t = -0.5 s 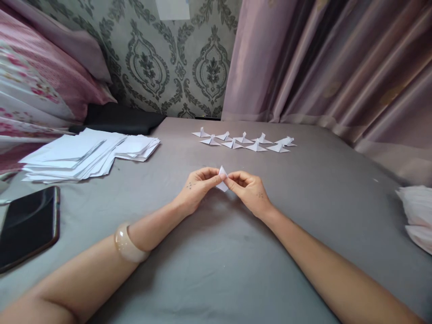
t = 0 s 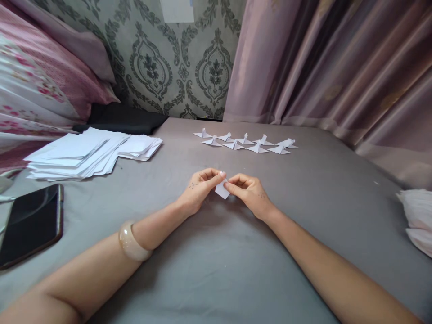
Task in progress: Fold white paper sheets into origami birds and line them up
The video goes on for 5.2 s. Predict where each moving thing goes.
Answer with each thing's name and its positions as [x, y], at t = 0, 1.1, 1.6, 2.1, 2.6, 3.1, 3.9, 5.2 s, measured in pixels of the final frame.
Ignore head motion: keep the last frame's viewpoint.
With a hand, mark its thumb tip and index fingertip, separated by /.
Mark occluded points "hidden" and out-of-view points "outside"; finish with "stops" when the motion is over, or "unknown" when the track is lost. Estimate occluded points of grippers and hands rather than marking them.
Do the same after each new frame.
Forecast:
left hand: [227, 174]/[224, 181] [223, 185]/[225, 185] [223, 186]/[223, 186] [217, 188]/[225, 190] [223, 185]/[222, 182] [218, 189]/[222, 186] [225, 181]/[227, 177] [224, 185]/[222, 188]
right hand: [223, 185]/[227, 188] [232, 185]/[229, 182] [231, 188]/[232, 185] [238, 190]/[229, 190] [230, 188]/[232, 184] [235, 194]/[228, 189] [234, 183]/[227, 181] [232, 186]/[231, 188]

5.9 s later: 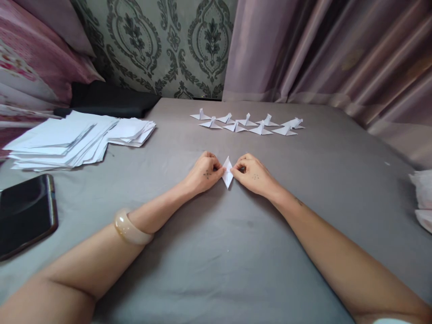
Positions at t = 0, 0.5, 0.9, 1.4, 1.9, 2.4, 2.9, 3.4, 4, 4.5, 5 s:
partly folded white origami paper: [227, 173] [228, 173] [228, 173] [227, 174] [230, 170] [234, 162] [230, 165] [231, 178] stops
left hand: [225, 170]/[221, 175] [222, 170]/[223, 169] [219, 180]/[222, 181] [213, 177]/[219, 181] [225, 167]/[221, 172] [236, 171]/[228, 161] [221, 169]/[226, 169] [225, 189]/[228, 177] [224, 173]/[225, 176] stops
right hand: [232, 169]/[234, 176] [232, 170]/[237, 171] [235, 177]/[226, 174] [240, 178]/[230, 178] [242, 164]/[238, 160] [236, 163]/[236, 161] [235, 168]/[227, 163] [243, 181]/[230, 177] [236, 173]/[234, 178] [235, 171]/[238, 178] [234, 172]/[238, 178]

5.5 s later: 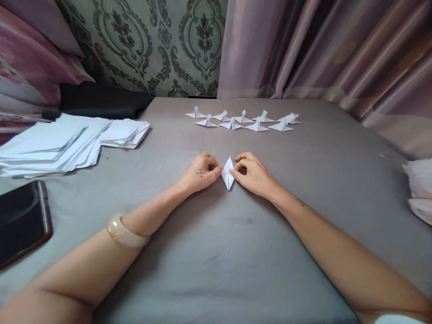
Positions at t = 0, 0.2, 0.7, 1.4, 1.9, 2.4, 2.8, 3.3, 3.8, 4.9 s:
partly folded white origami paper: [228, 174] [228, 174] [228, 175] [228, 175] [229, 173] [231, 161] [229, 163] [229, 165] stops
left hand: [222, 167]/[219, 174] [224, 169]/[220, 174] [222, 172]/[228, 177] [213, 177]/[228, 179] [218, 168]/[223, 169] [222, 168]/[224, 164] [227, 164]/[221, 156] [230, 166]/[227, 167] [230, 167]/[226, 166] [228, 164]/[227, 164]
right hand: [232, 170]/[235, 175] [231, 171]/[235, 175] [232, 171]/[231, 172] [243, 179]/[228, 177] [245, 171]/[236, 170] [240, 161]/[236, 160] [235, 162]/[234, 161] [230, 166]/[232, 164] [229, 166]/[227, 163] [235, 158]/[230, 158]

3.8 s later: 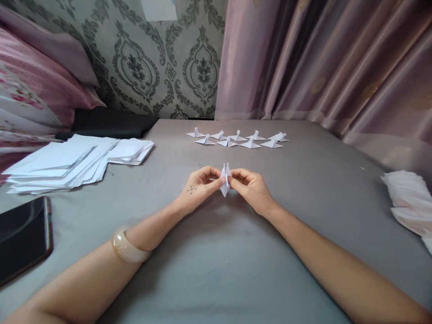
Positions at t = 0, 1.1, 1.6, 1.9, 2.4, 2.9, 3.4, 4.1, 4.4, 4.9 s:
left hand: [227, 180]/[223, 180] [225, 177]/[224, 178] [222, 174]/[226, 175] [223, 175]/[226, 176] [226, 177]/[225, 180] [223, 174]/[223, 175] [223, 174]/[224, 178] [226, 180]/[219, 171] [226, 177]/[226, 176] [229, 180]/[229, 183]
right hand: [226, 179]/[224, 177] [231, 172]/[227, 173] [228, 172]/[223, 178] [225, 177]/[227, 178] [230, 175]/[228, 180] [223, 179]/[224, 187] [222, 178]/[225, 178] [227, 176]/[227, 180] [225, 178]/[227, 181] [229, 174]/[231, 177]

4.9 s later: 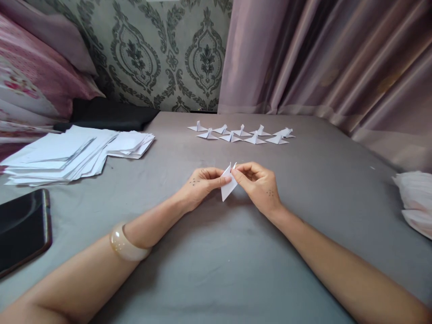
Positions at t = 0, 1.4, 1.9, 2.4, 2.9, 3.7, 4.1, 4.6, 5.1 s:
partly folded white origami paper: [228, 182] [220, 175] [222, 184] stops
left hand: [232, 177]/[233, 180] [223, 169]/[224, 172] [214, 178]/[219, 174] [216, 181]/[218, 184] [217, 179]/[216, 185] [219, 181]/[216, 184] [216, 184]/[224, 189] [209, 187]/[219, 192] [218, 181]/[216, 182]
right hand: [233, 171]/[235, 173] [235, 175]/[232, 165] [230, 185]/[224, 184] [230, 181]/[228, 186] [229, 180]/[228, 185] [228, 181]/[231, 187] [231, 182]/[229, 182] [237, 187]/[226, 187] [237, 188]/[226, 188]

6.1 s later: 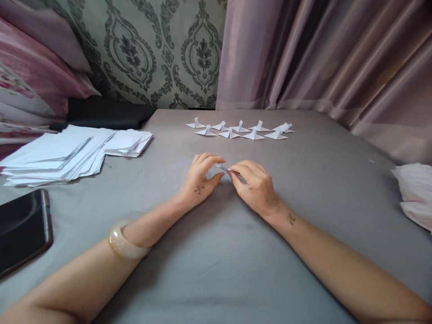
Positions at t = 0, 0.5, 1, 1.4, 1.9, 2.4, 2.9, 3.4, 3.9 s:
partly folded white origami paper: [226, 171] [226, 177] [226, 188] [225, 182] [225, 181] [224, 181] [230, 175] [228, 168] [228, 166]
left hand: [223, 174]/[225, 164] [214, 173]/[223, 174] [217, 194]/[224, 189] [223, 185]/[220, 192] [224, 185]/[219, 191] [224, 187]/[218, 183] [228, 181]/[224, 182] [230, 172]/[226, 173] [228, 172]/[223, 172]
right hand: [233, 172]/[228, 174] [237, 175]/[229, 176] [234, 191]/[230, 191] [232, 183]/[233, 190] [231, 184]/[235, 189] [229, 185]/[232, 183] [228, 183]/[227, 171] [226, 175]/[226, 175] [228, 172]/[231, 168]

